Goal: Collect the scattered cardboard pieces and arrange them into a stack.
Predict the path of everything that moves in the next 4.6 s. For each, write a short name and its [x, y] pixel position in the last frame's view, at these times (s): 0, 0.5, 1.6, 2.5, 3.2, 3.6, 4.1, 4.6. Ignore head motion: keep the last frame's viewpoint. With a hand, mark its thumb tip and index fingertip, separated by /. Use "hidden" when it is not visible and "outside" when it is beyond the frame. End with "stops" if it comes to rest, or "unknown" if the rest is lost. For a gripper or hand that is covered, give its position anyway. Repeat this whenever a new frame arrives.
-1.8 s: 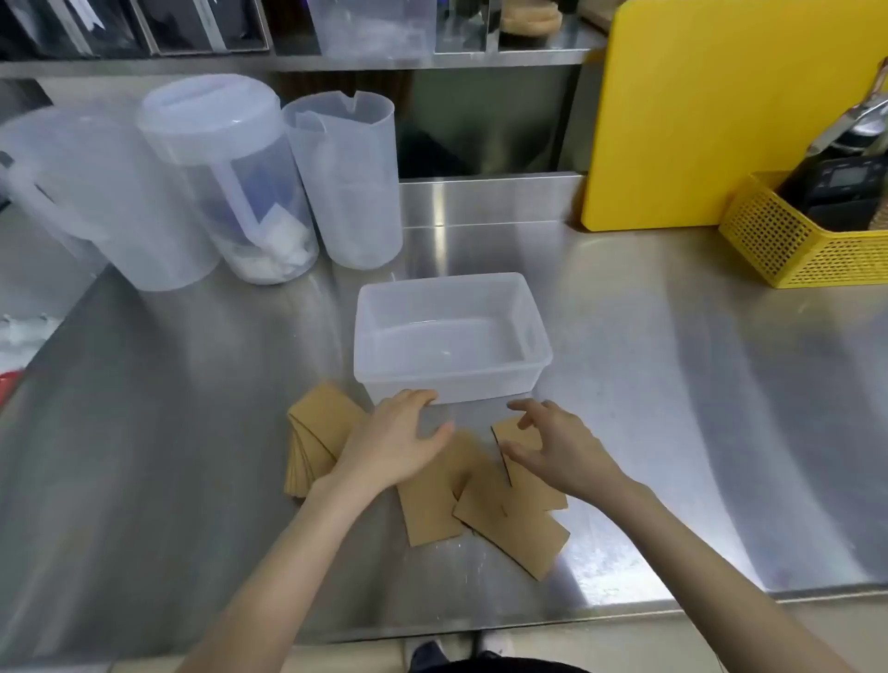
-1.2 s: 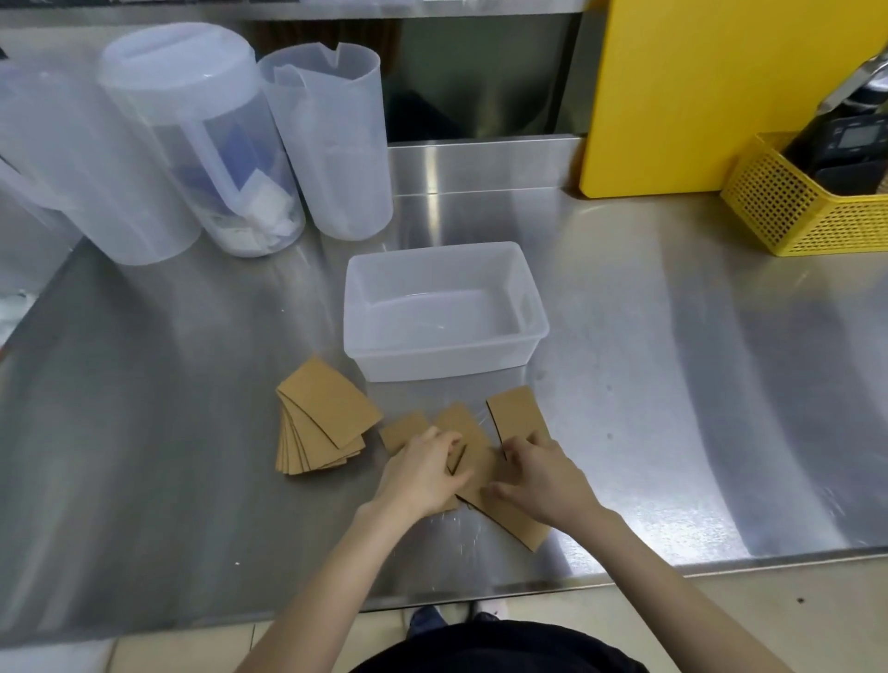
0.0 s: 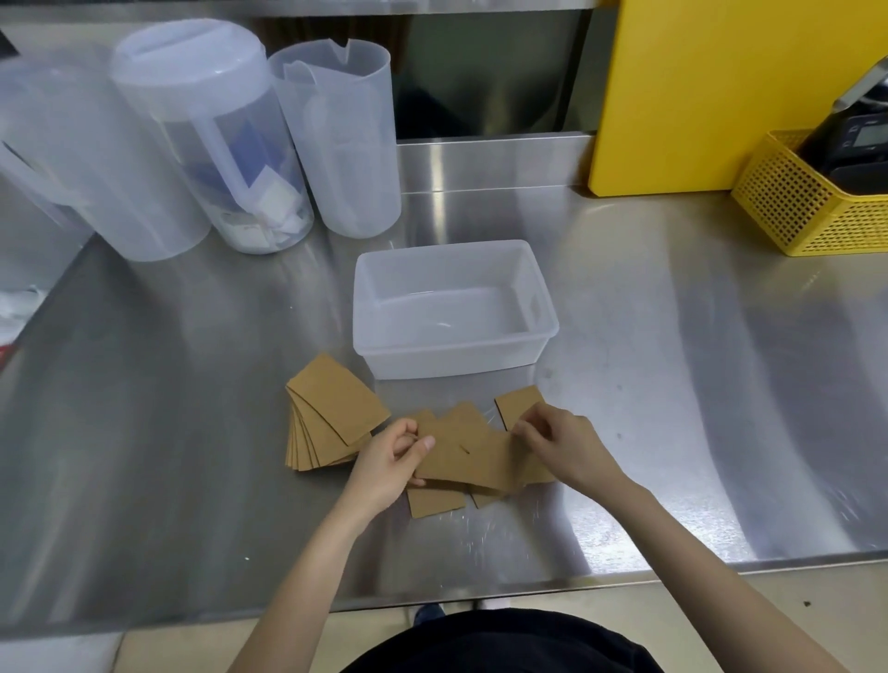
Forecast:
brown cardboard piece: [466, 457] [449, 449] [405, 440] hidden hidden hidden hidden hidden
brown cardboard piece: [522, 416] [527, 424] [457, 431] [386, 418] [385, 418] [391, 420] hidden hidden
brown cardboard piece: [472, 427] [472, 427] [472, 427] [479, 454] [489, 419] [480, 409] [426, 420] [361, 414]
left hand: [430, 434]/[425, 430] [407, 434]/[404, 433] [401, 429]/[401, 418] [355, 418]/[351, 406] [354, 416]/[349, 404] [371, 412]/[365, 399] [387, 413]/[381, 402] [312, 416]/[308, 409]
right hand: [519, 420]/[519, 428] [513, 448]/[556, 421] [469, 411]/[455, 388] [464, 454]/[499, 423] [508, 425]/[506, 397] [505, 389]/[483, 375] [448, 400]/[437, 381] [445, 393]/[449, 387]

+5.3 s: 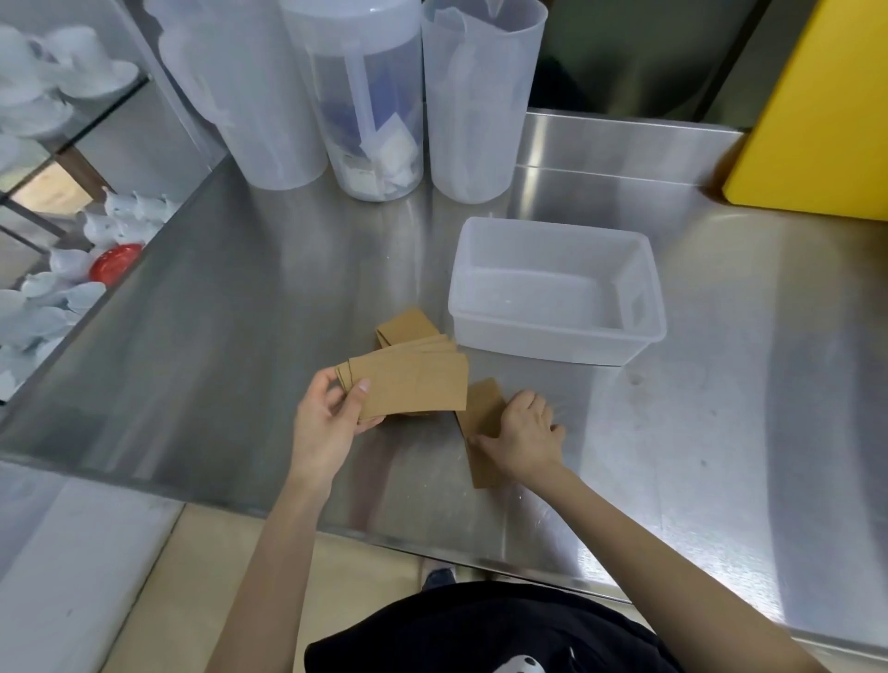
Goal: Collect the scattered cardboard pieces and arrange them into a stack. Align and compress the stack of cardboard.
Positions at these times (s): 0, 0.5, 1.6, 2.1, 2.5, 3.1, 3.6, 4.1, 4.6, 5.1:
brown cardboard piece: [484, 432] [540, 406] [519, 406] [562, 446] [559, 454] [561, 449] [560, 450] [555, 405] [488, 347] [427, 328]
left hand: [362, 379]/[359, 369] [379, 374]/[374, 362] [469, 379]/[450, 353] [512, 432]/[510, 415] [518, 449]/[521, 417] [522, 451]/[505, 389] [505, 435]/[507, 426] [496, 396]/[499, 383] [434, 328]/[432, 312] [396, 303]/[395, 292]
right hand: [473, 432]/[511, 408] [559, 389]/[552, 368] [534, 403]/[565, 343] [579, 448]/[586, 425] [577, 460]/[596, 410] [586, 457]/[587, 419] [587, 458]/[586, 428] [580, 413]/[578, 386] [515, 352]/[513, 334] [460, 338]/[462, 345]

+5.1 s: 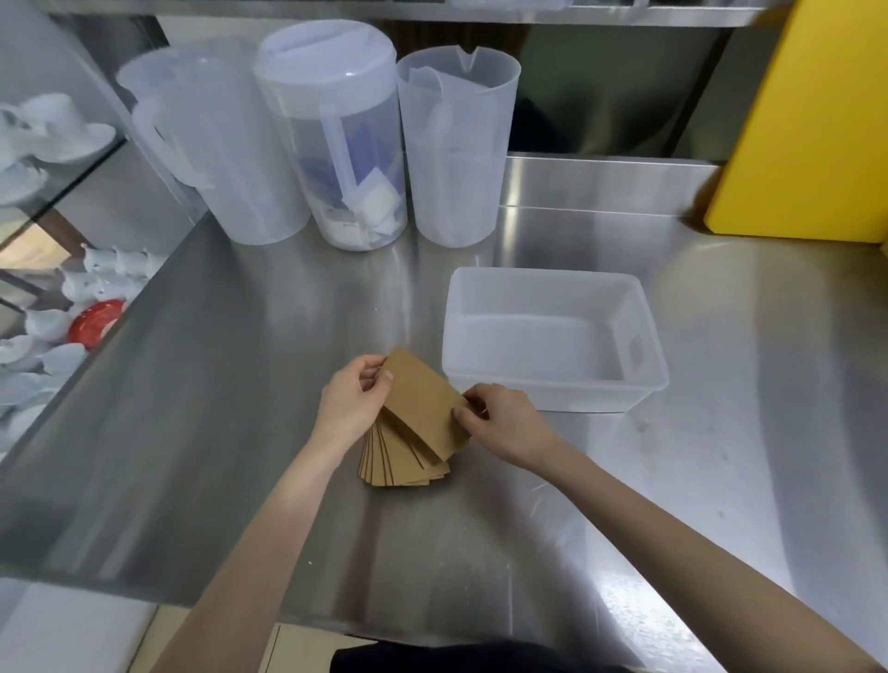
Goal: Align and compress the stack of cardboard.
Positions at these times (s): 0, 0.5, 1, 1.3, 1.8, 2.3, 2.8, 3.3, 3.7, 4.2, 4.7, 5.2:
brown cardboard piece: [423, 404] [415, 407] [408, 409] [403, 414] [408, 436] [431, 466] hidden hidden hidden hidden hidden hidden
stack of brown cardboard pieces: [402, 447] [402, 447] [398, 433] [394, 430] [401, 439] [428, 454] [527, 436] [517, 437] [518, 441] [533, 447] [510, 458] [516, 460]
left hand: [388, 369]/[386, 355] [397, 381]/[379, 354] [401, 397]/[368, 388] [397, 403]/[371, 399] [402, 424]/[379, 400] [435, 481]/[416, 419] [524, 478]/[504, 407] [521, 485]/[484, 402] [509, 474]/[495, 401] [513, 476]/[492, 416] [491, 495]/[455, 407] [489, 498]/[449, 416]
right hand: [457, 402]/[460, 406] [439, 410]/[451, 408] [424, 416]/[444, 400] [409, 426]/[421, 423] [406, 462]/[404, 448] [438, 491]/[450, 424] [519, 477]/[531, 408] [501, 479]/[535, 399] [509, 491]/[530, 403] [547, 482]/[539, 393] [530, 489]/[523, 401] [551, 501]/[565, 402]

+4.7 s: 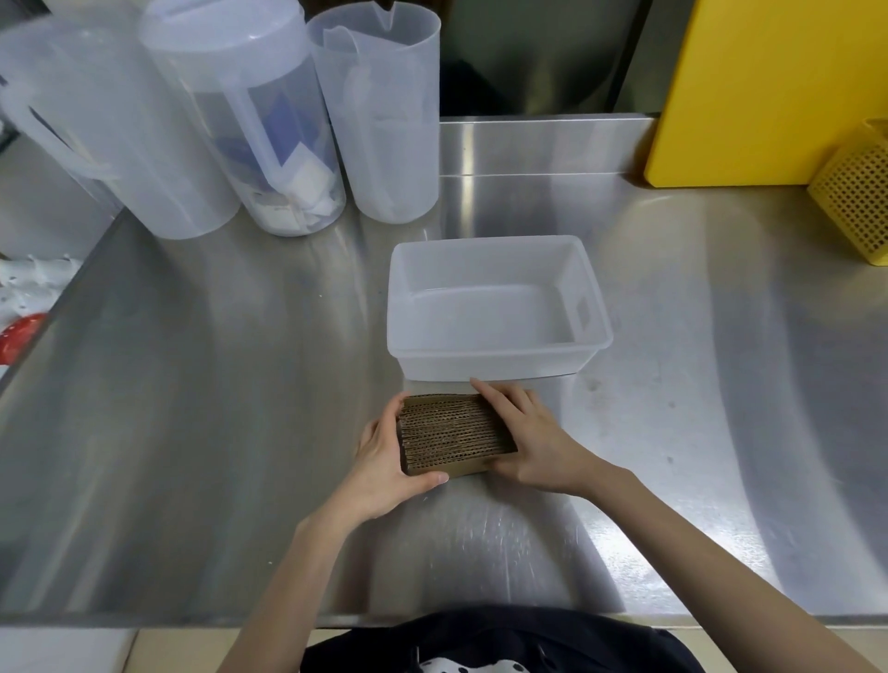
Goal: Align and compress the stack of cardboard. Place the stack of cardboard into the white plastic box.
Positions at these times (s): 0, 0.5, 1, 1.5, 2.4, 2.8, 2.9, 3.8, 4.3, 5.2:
stack of brown cardboard pieces: [455, 433] [463, 434] [465, 434] [466, 431] [470, 427] [467, 398] [467, 375] [452, 286] [456, 308] [458, 309]
left hand: [448, 471]/[405, 387] [447, 474]/[402, 398] [450, 462]/[407, 399] [436, 470]/[413, 391] [443, 460]/[429, 399] [430, 418]/[422, 358] [430, 398]/[420, 341] [444, 243]/[444, 240] [452, 276]/[441, 289] [397, 242]/[399, 230]
right hand: [486, 460]/[473, 373] [508, 469]/[515, 370] [503, 459]/[505, 384] [500, 457]/[501, 387] [506, 451]/[503, 393] [500, 416]/[503, 351] [496, 398]/[504, 333] [458, 309]/[481, 309] [456, 325]/[477, 341] [468, 283]/[481, 300]

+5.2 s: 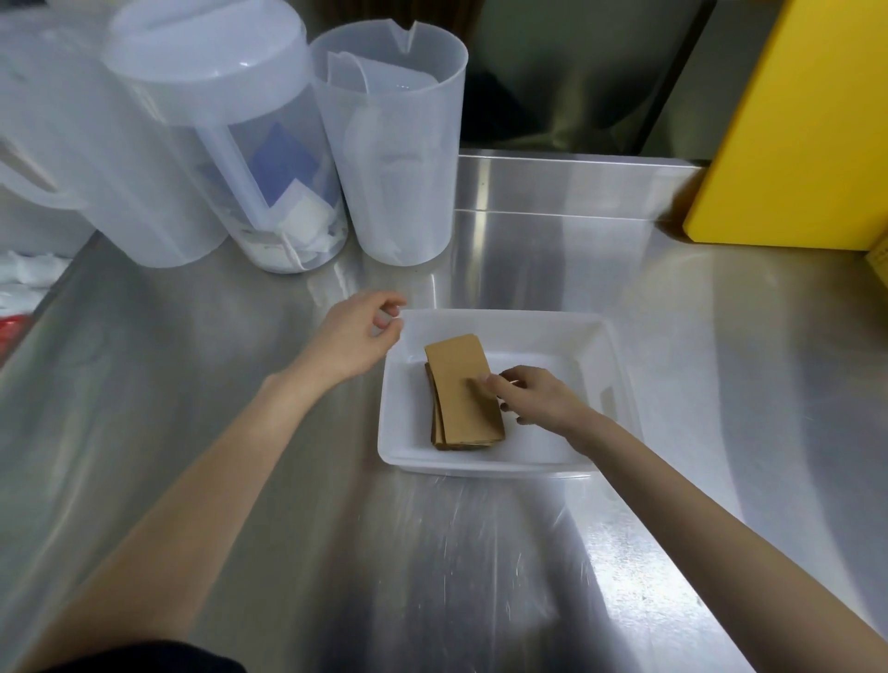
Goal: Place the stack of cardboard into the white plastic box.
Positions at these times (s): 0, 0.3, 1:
stack of brown cardboard pieces: [463, 391] [465, 391] [427, 387]
left hand: [398, 318]/[402, 299] [394, 353]/[389, 328] [388, 354]/[384, 329]
right hand: [477, 369]/[491, 377] [470, 372]/[489, 368] [435, 372]/[445, 390]

